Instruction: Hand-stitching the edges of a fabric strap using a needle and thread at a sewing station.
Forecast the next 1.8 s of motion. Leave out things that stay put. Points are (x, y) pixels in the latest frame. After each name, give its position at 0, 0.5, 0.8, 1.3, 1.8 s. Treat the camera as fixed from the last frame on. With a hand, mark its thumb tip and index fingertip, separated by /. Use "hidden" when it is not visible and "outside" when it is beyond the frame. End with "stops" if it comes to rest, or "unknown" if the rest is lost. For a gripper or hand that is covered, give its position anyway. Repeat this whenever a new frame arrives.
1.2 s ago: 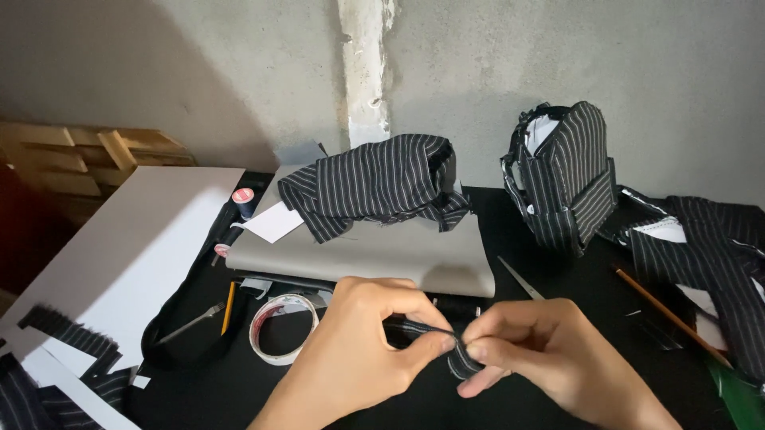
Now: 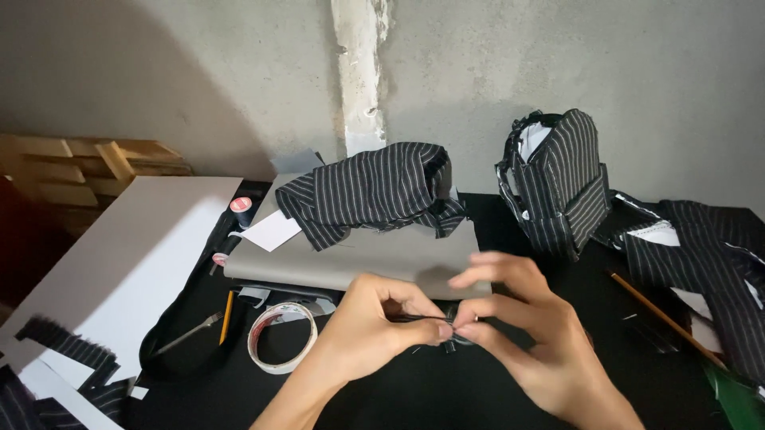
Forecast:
black pinstriped fabric strap: (430, 320) (417, 297) (411, 298) (437, 343) (441, 348)
sewing needle with thread: (452, 321) hidden hidden hidden (468, 349)
left hand: (449, 333)/(447, 332) (412, 299)/(408, 303) (410, 303)/(407, 306) (444, 350)/(443, 347) (451, 361)/(444, 358)

